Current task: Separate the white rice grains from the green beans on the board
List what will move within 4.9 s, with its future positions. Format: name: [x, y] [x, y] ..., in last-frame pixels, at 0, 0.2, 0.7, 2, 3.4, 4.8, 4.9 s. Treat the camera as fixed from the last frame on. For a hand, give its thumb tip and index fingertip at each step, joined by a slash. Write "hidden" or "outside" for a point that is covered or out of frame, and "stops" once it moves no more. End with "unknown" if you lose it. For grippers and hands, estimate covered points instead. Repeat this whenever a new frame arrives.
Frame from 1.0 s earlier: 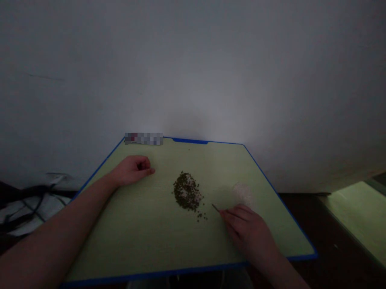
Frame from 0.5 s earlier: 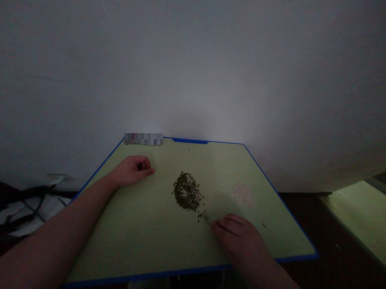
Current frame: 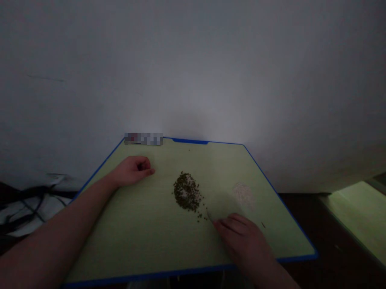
clear plastic protractor: [210, 217] [212, 210] [217, 198] [210, 196] [222, 179] [234, 195] [227, 194]
right hand: [224, 227]/[213, 223] [224, 222]/[214, 217] [224, 207]/[213, 201] [218, 207]/[208, 201] [228, 183]/[221, 181] [242, 195]/[238, 204] [240, 194]/[230, 196]

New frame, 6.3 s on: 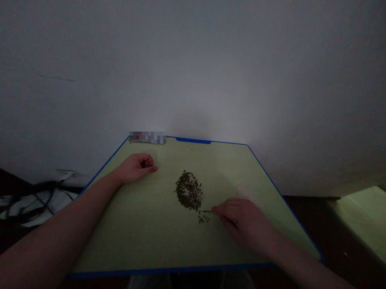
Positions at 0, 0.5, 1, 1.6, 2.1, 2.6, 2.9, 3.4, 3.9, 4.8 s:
clear plastic protractor: [207, 211] [204, 207] [200, 206] [199, 218] [200, 219] [194, 212] [188, 222] [204, 211] [201, 243] [198, 254]
right hand: [221, 214]/[208, 211] [216, 211]/[203, 208] [214, 212]/[202, 210] [214, 220]/[201, 219] [214, 226]/[198, 222] [208, 219]/[196, 215] [203, 227]/[189, 228] [215, 208]/[204, 208] [210, 235]/[200, 243] [206, 245]/[190, 245]

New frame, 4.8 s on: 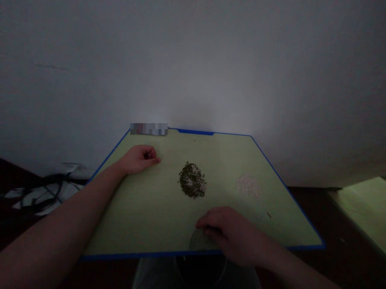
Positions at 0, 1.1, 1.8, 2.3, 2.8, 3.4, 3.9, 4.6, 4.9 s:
clear plastic protractor: [201, 239] [190, 146] [165, 176] [164, 200] [179, 216] [219, 202] [218, 224] [214, 214] [212, 220]
pile of green beans mixed with rice: [192, 181] [192, 181] [190, 184] [184, 198] [192, 181] stops
left hand: [160, 161]/[153, 161] [159, 160]/[151, 161] [147, 144]/[144, 148] [147, 144]/[144, 148] [147, 145]/[144, 149] stops
right hand: [209, 231]/[193, 231] [187, 143]/[188, 142] [173, 171]/[164, 169] [173, 189]/[162, 190] [188, 205]/[175, 208] [239, 207]/[221, 198] [241, 232]/[224, 224] [236, 224]/[220, 214] [233, 227]/[217, 219]

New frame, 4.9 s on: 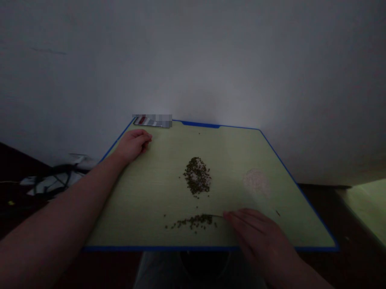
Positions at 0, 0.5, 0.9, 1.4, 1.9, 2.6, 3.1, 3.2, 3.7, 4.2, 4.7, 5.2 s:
clear plastic protractor: [217, 216] [222, 224] [220, 226] [217, 229] [220, 219] [221, 215] [219, 214] [218, 217] [218, 222] [217, 222] [217, 218] [223, 207]
right hand: [241, 225]/[223, 215] [248, 233]/[228, 224] [245, 236]/[226, 227] [244, 241]/[224, 234] [246, 235]/[228, 223] [247, 232]/[228, 220] [244, 231]/[225, 219] [244, 233]/[226, 221] [242, 240]/[224, 228] [241, 242]/[223, 227] [242, 238]/[225, 223] [245, 224]/[230, 211]

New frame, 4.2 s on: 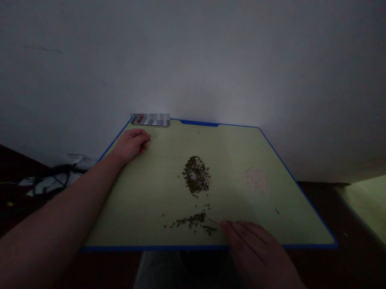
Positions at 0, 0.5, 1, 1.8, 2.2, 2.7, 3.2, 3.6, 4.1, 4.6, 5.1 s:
clear plastic protractor: [215, 222] [216, 219] [221, 207] [224, 204] [220, 199] [223, 190] [217, 209] [212, 210] [210, 223] [207, 214] [209, 222]
right hand: [240, 242]/[222, 228] [241, 238]/[224, 224] [244, 224]/[229, 211] [246, 225]/[230, 209] [238, 217]/[223, 203] [241, 200]/[228, 190] [239, 220]/[223, 211] [233, 223]/[218, 215] [233, 234]/[216, 226] [229, 229]/[213, 219] [232, 236]/[215, 226]

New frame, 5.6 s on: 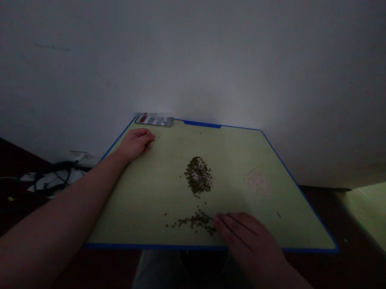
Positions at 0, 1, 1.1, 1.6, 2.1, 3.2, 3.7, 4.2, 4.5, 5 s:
clear plastic protractor: [207, 216] [211, 227] [212, 227] [208, 230] [212, 221] [201, 215] [199, 225] [190, 212] [163, 218] [169, 224]
right hand: [230, 234]/[214, 222] [236, 245]/[217, 234] [236, 244]/[218, 231] [234, 249]/[216, 239] [237, 247]/[218, 230] [224, 235]/[206, 221] [220, 242]/[203, 229] [211, 227]/[195, 218] [179, 231]/[169, 220] [164, 258]/[161, 251]

